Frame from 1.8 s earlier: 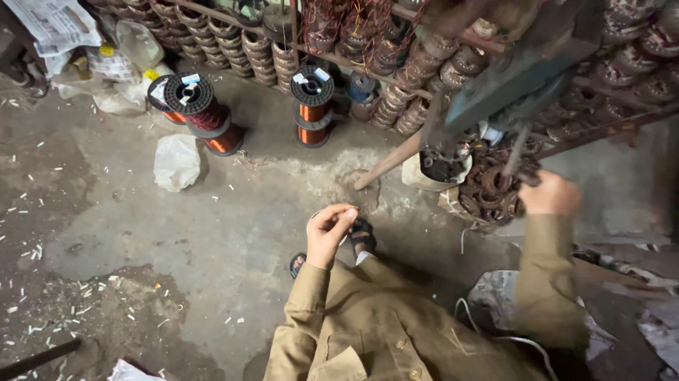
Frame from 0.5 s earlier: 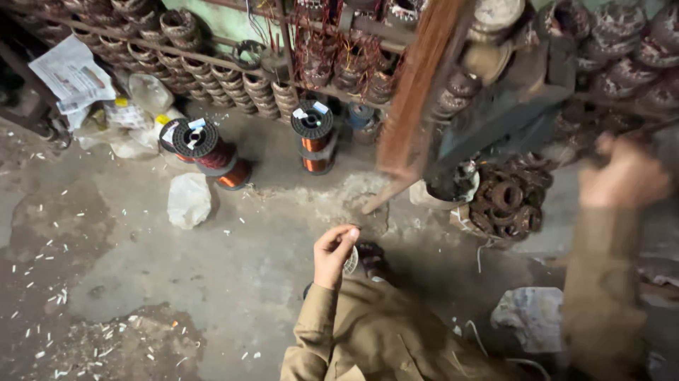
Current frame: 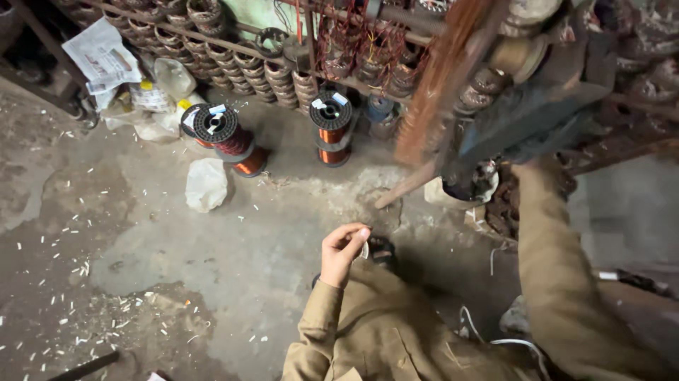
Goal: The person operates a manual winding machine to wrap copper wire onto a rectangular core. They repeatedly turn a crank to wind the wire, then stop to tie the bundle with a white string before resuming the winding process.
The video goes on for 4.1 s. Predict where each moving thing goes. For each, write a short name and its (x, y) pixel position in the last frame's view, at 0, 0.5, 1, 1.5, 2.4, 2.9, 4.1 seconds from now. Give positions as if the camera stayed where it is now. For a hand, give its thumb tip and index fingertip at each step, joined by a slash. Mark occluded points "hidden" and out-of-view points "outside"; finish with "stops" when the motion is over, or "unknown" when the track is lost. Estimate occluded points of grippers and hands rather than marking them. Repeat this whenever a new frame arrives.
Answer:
metal crank handle: (624, 141) (628, 118) (516, 197) (515, 196) (514, 195) hidden (627, 126)
rectangular winding frame with copper wire coil: (451, 74) (468, 43) (467, 73) (448, 72) (451, 65) (447, 69) (444, 77)
right hand: (506, 153)/(512, 144) (627, 120)/(638, 108) (516, 216)/(529, 214) (522, 119)/(532, 110) (511, 213)/(523, 208) (527, 118)/(540, 115) (617, 126)/(638, 109)

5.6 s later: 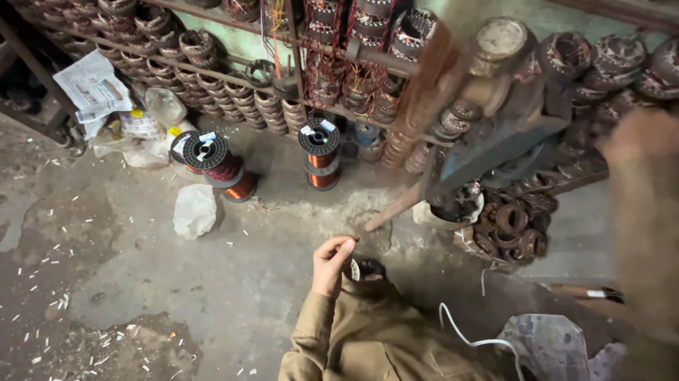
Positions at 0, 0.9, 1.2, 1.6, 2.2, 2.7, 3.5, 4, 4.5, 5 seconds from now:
metal crank handle: (599, 146) (516, 196) (493, 210) (583, 113) (576, 190) (486, 197) (495, 176) (585, 127) (494, 207) hidden
rectangular winding frame with copper wire coil: (433, 74) (451, 96) (427, 101) (445, 90) (430, 91) (421, 88) (427, 79) (433, 88) (432, 79) (430, 80)
right hand: (592, 146)/(616, 140) (542, 136)/(557, 126) (492, 229)/(502, 214) (574, 117)/(587, 101) (581, 207)/(599, 190) (470, 198)/(487, 197) (467, 163)/(484, 162) (588, 124)/(599, 112) (487, 221)/(497, 212) (532, 99)/(546, 96)

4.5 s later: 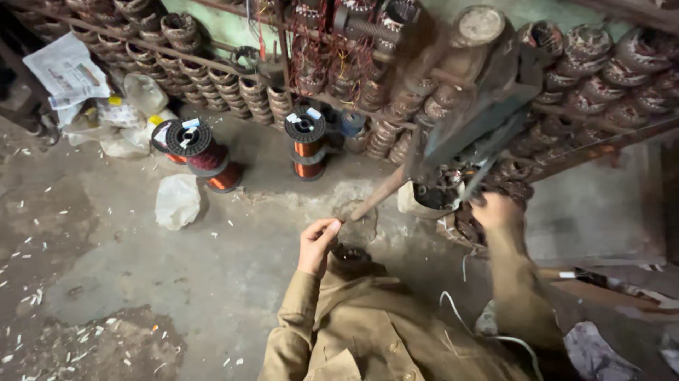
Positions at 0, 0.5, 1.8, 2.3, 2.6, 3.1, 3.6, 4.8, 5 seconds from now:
rectangular winding frame with copper wire coil: (416, 64) (414, 66) (406, 57) (421, 67) (397, 83) (426, 67) (390, 96) (402, 92) (406, 100)
left hand: (336, 226)/(339, 224) (337, 214)/(340, 212) (343, 206)/(347, 204) (344, 192)/(348, 192) (345, 186)/(350, 185) (342, 210)/(348, 207) (318, 228)/(317, 225) (370, 125)/(366, 103) (345, 175)/(340, 164)
right hand: (467, 202)/(478, 194) (510, 84)/(522, 81) (489, 128)/(507, 123) (466, 202)/(476, 191) (474, 204)/(486, 193) (416, 184)/(433, 175) (353, 154)/(352, 171) (356, 189)/(352, 186) (358, 193)/(353, 192)

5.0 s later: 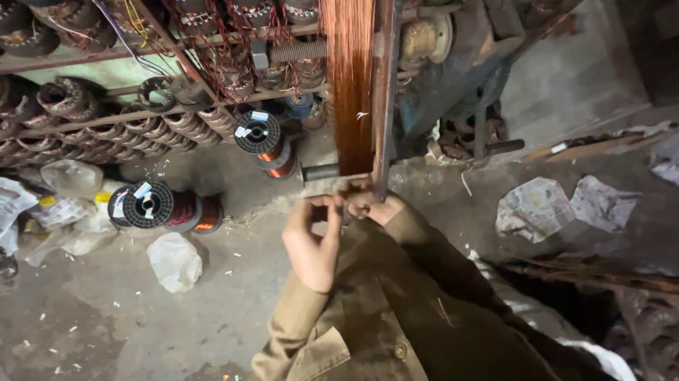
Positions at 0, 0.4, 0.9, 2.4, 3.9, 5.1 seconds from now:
metal crank handle: (484, 143) (484, 143) (489, 142) hidden (490, 101) (475, 97)
rectangular winding frame with copper wire coil: (359, 79) (365, 87) (428, 55) hidden (349, 46) (343, 43)
left hand: (341, 198)/(330, 188) (339, 204)/(345, 203) (341, 241)/(344, 241) (350, 227)/(352, 224) (356, 235)/(358, 231) (360, 252)/(361, 248)
right hand: (355, 195)/(349, 195) (371, 152)/(369, 135) (509, 174)/(494, 165) unknown

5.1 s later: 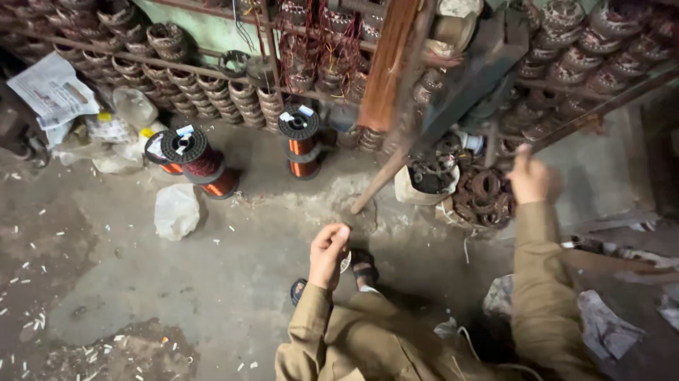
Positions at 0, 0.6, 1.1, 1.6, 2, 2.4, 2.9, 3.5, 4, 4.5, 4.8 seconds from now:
metal crank handle: (494, 148) (526, 126) (555, 105) (472, 142) (546, 124) (525, 137) (501, 151) (483, 150) (470, 148) (486, 149) (477, 152)
rectangular winding frame with copper wire coil: (397, 64) (403, 59) (409, 44) (397, 63) (400, 61) (408, 29) (406, 43) (401, 59) (414, 50) (418, 43) outside
left hand: (345, 231)/(348, 230) (345, 226)/(346, 226) (348, 221)/(349, 220) (340, 229)/(342, 227) (341, 209)/(343, 207) (341, 212)/(344, 210) (342, 207)/(345, 206) (354, 187)/(357, 186) (354, 176)/(357, 176) (357, 174)/(361, 172) (349, 177)/(353, 176)
right hand: (523, 135)/(512, 159) (474, 76)/(477, 100) (568, 99)/(566, 125) (473, 104)/(471, 120) (579, 91)/(567, 113) (488, 58)/(488, 76) (531, 144)/(531, 170) (523, 61)/(522, 86) (477, 125)/(475, 141) (500, 130)/(505, 145) (439, 155)/(440, 157)

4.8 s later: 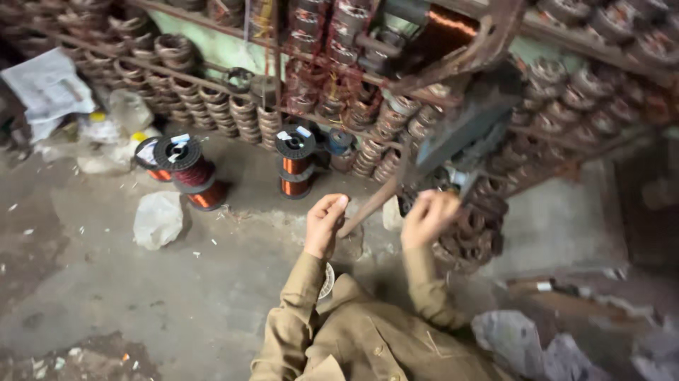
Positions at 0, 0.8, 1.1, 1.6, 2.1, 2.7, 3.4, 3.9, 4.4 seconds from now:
rectangular winding frame with copper wire coil: (458, 37) (393, 110) (397, 110) (397, 99) (397, 93) (400, 99) (404, 107) (407, 109) (410, 108)
left hand: (342, 201)/(345, 200) (342, 201)/(342, 202) (336, 217)/(334, 211) (380, 121)/(362, 85) (393, 114)/(387, 100) (397, 118)/(394, 116) (392, 124)/(388, 114) (393, 128)/(400, 116) (400, 118)/(409, 102)
right hand: (430, 188)/(431, 190) (393, 187)/(382, 185) (368, 197)/(357, 195) (349, 172)/(359, 172) (349, 172)/(361, 175) (353, 179)/(364, 181) (355, 183)/(366, 187) (357, 185)/(368, 188) (358, 194)/(368, 199)

